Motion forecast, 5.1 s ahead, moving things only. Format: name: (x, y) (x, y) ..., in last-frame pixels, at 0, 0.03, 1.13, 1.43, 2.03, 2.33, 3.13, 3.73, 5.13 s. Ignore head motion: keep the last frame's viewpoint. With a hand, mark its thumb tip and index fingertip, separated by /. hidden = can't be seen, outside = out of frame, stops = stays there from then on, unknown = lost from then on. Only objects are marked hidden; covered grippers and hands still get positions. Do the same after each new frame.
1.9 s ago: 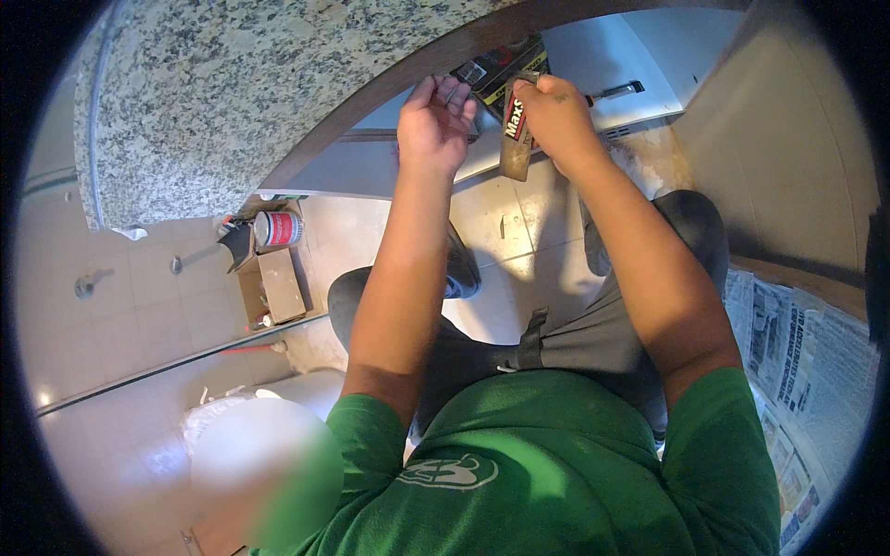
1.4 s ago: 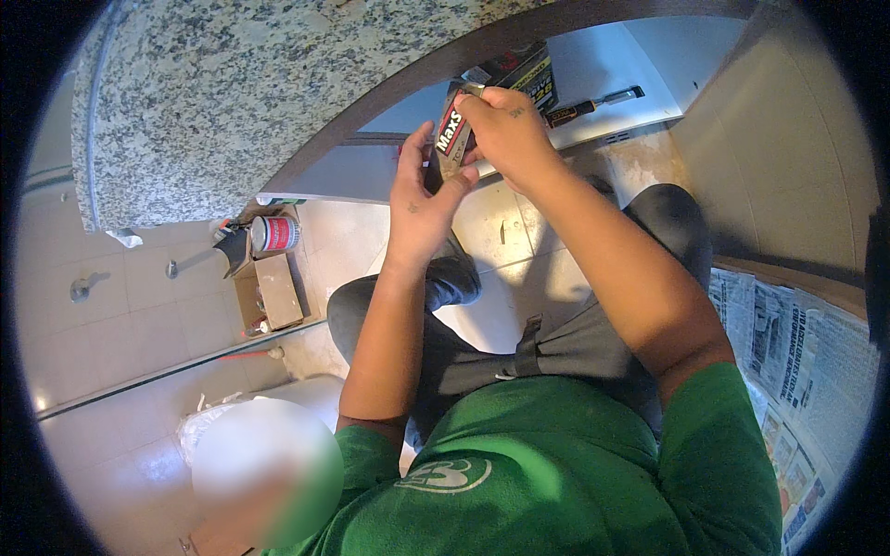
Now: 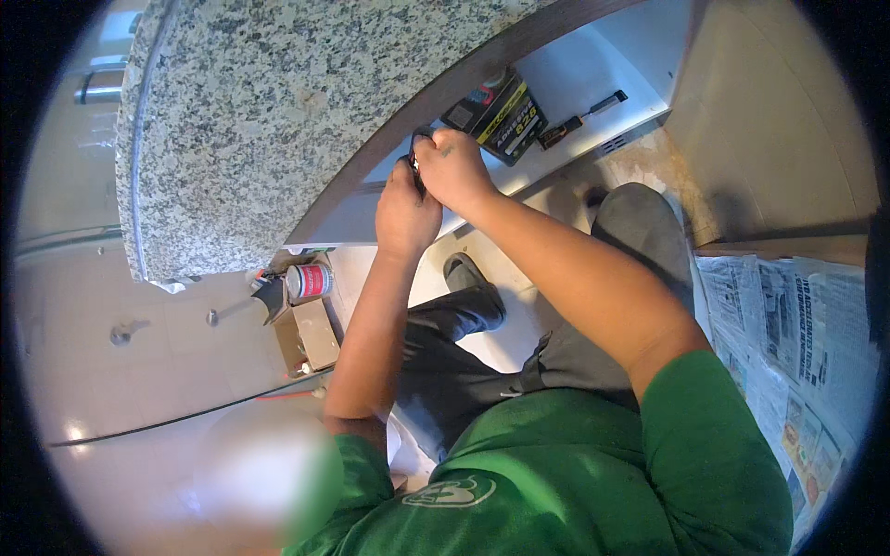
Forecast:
flat brown abrasive tool with red MaxS label: (419, 161) (418, 161) (415, 157) (416, 159) (420, 157) (418, 151) (421, 157) (425, 152) (433, 150)
left hand: (433, 178)/(415, 173) (433, 179)/(415, 171) (424, 165)/(411, 168) (426, 167)/(411, 169) (429, 167)/(415, 169) (433, 160)/(418, 162) (433, 165)/(419, 174) (435, 160)/(418, 168) (419, 139)/(438, 155)
right hand: (419, 139)/(426, 156) (419, 139)/(425, 156) (412, 133)/(422, 148) (418, 137)/(425, 156) (421, 134)/(429, 150) (421, 128)/(430, 143) stops

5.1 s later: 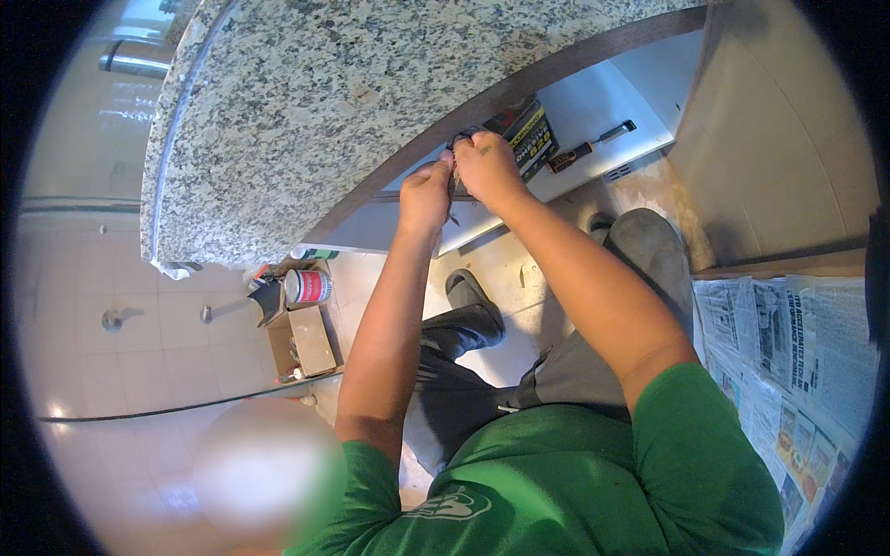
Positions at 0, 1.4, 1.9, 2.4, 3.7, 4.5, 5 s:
flat brown abrasive tool with red MaxS label: (456, 167) (465, 161) (475, 164) (470, 159) (478, 158) (482, 156) (487, 159)
left hand: (445, 155)/(461, 173) (453, 146)/(468, 170) (463, 145)/(475, 176) (459, 145)/(469, 168) (467, 139)/(479, 163) (470, 141)/(477, 171) (476, 138)/(480, 171)
right hand: (453, 149)/(459, 159) (459, 139)/(464, 151) (471, 139)/(475, 159) (466, 132)/(472, 156) (480, 132)/(481, 160) (479, 130)/(482, 149) (487, 129)/(485, 151)

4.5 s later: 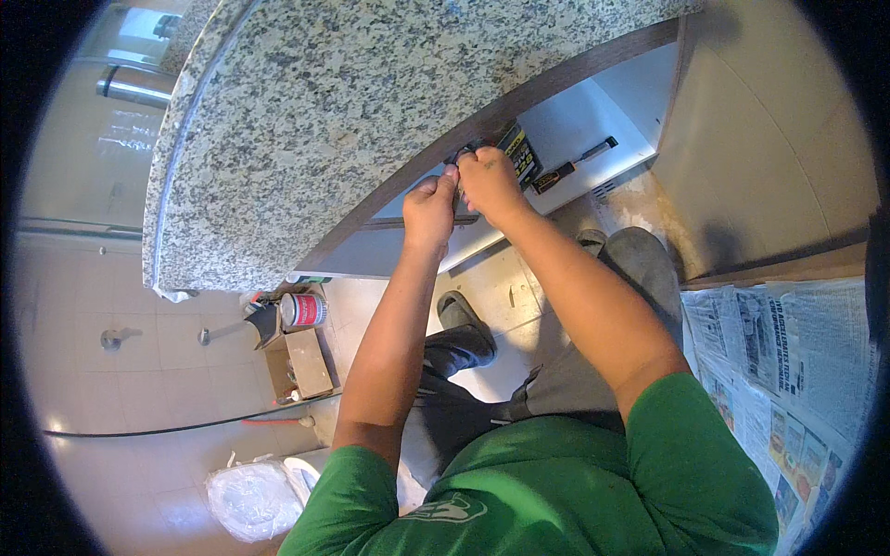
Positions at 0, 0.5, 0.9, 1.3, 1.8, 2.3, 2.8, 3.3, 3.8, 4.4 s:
flat brown abrasive tool with red MaxS label: (462, 183) (466, 187) (469, 184) (470, 182) (537, 182) (533, 181) (529, 186) (535, 184) (534, 189) (548, 251)
left hand: (450, 170)/(457, 198) (455, 167)/(461, 199) (457, 164)/(465, 194) (462, 162)/(469, 189) (453, 169)/(461, 156) (463, 160)/(470, 150) unknown
right hand: (457, 159)/(462, 177) (465, 158)/(465, 178) (470, 155)/(471, 177) (470, 151)/(473, 175) (535, 145)/(536, 164) (536, 146)/(536, 167) (530, 150)/(530, 169) (533, 153)/(536, 174) (530, 157)/(534, 174) (525, 229)/(526, 235)

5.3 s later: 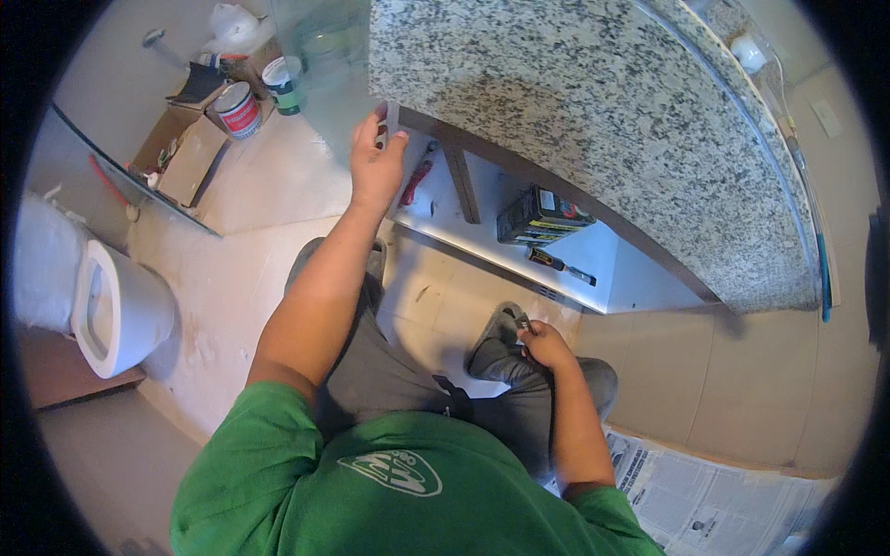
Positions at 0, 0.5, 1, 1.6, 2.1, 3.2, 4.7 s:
flat brown abrasive tool with red MaxS label: (528, 342) (535, 336) (621, 309) (638, 328) stops
left hand: (402, 135)/(384, 108) (415, 142)/(393, 121) (485, 215)/(482, 202) (469, 231)/(465, 216) (463, 232)/(461, 221) stops
right hand: (519, 333)/(523, 339) (524, 334)/(526, 339) (625, 322)/(622, 314) (627, 336)/(629, 338) stops

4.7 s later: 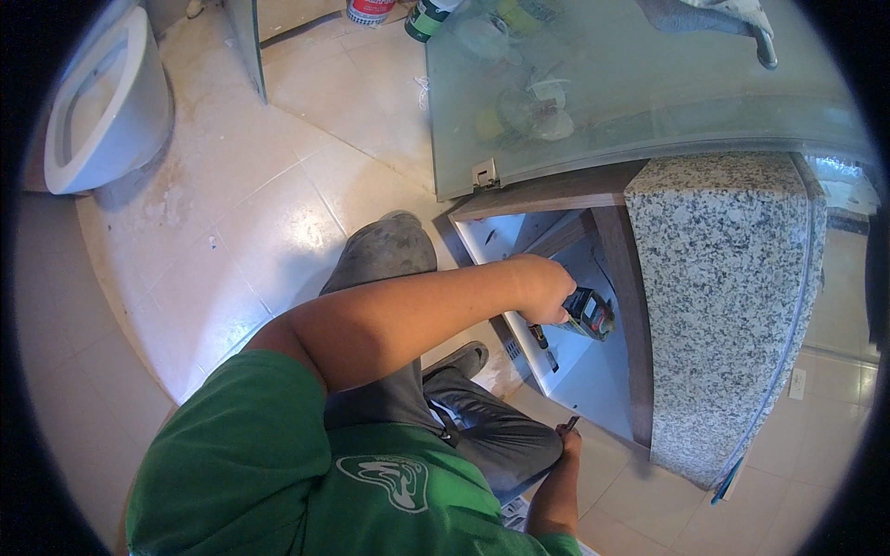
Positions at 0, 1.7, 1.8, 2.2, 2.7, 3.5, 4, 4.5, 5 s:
flat brown abrasive tool with red MaxS label: (570, 425) (498, 369) (498, 368) (497, 364) (496, 362) (504, 367) stops
left hand: (562, 321)/(553, 300) (415, 474)/(389, 469) (421, 478)/(395, 472) (401, 483)/(381, 478) (519, 459)/(524, 455) outside (548, 351)/(547, 341) (600, 261)/(596, 252) (575, 201)/(575, 202)
right hand: (557, 426)/(558, 427) (496, 380)/(494, 371) stops

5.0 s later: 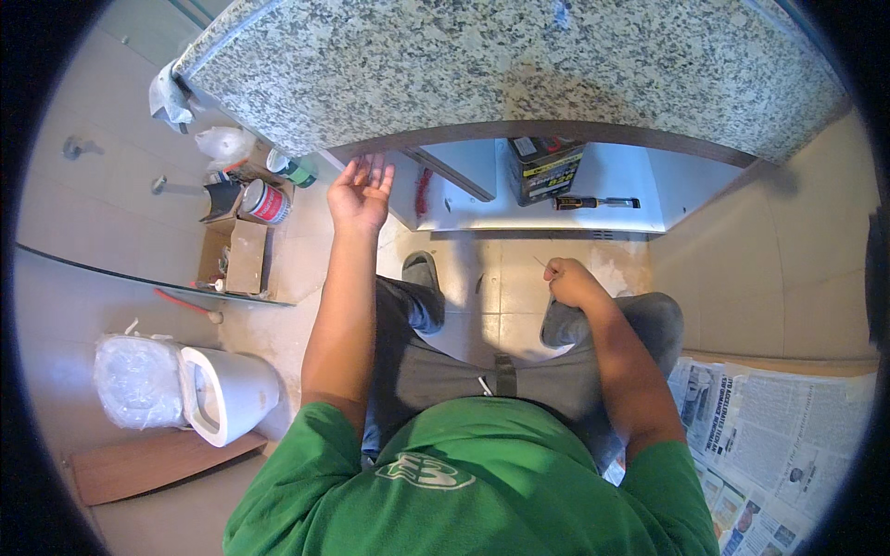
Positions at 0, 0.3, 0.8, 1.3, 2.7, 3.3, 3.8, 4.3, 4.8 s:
flat brown abrasive tool with red MaxS label: (547, 268) (546, 268) (538, 267) (535, 267) (557, 275) (695, 231) (673, 233) stops
left hand: (351, 163)/(361, 157) (334, 172)/(336, 165) (372, 151)/(344, 135) (362, 152)/(337, 140) (374, 154)/(337, 147) (335, 133)/(335, 127) (341, 132)/(334, 123) (338, 130)/(332, 126) (354, 135)/(335, 127)
right hand: (555, 282)/(549, 278) (553, 280)/(548, 277) (546, 280)/(543, 277) (547, 284)/(538, 274) (557, 282)/(554, 279) (681, 234)/(687, 241) (665, 242)/(673, 248) (668, 248)/(677, 254) (667, 247)/(677, 254)

